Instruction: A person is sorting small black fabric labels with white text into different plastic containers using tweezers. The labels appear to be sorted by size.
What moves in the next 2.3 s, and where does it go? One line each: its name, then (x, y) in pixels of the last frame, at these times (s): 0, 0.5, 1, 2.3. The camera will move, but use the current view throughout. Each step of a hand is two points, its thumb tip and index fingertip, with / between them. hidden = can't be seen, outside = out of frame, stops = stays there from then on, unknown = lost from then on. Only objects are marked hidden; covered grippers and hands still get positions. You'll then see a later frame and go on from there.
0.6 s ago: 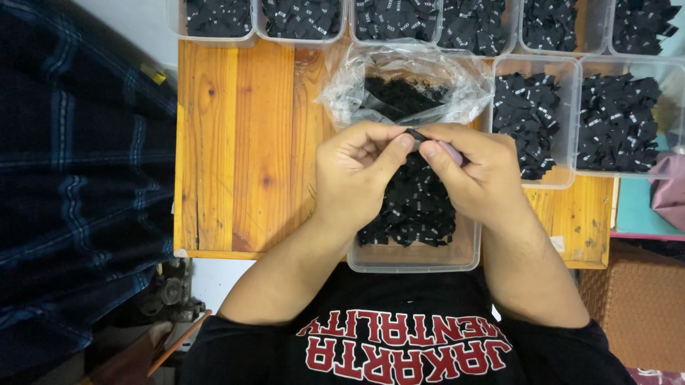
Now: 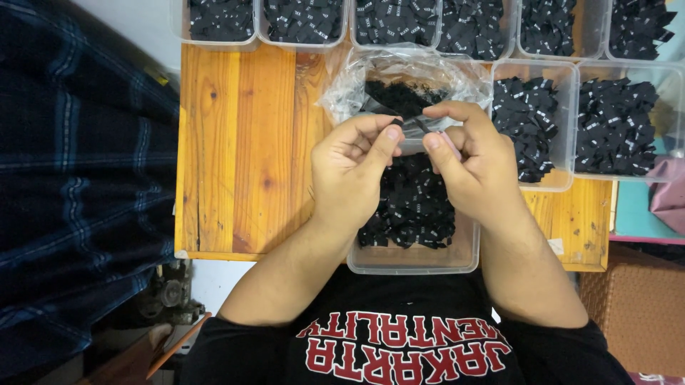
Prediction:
right hand: (432, 132)/(425, 113) (418, 144)/(410, 131) (420, 142)/(410, 133) (444, 130)/(447, 111)

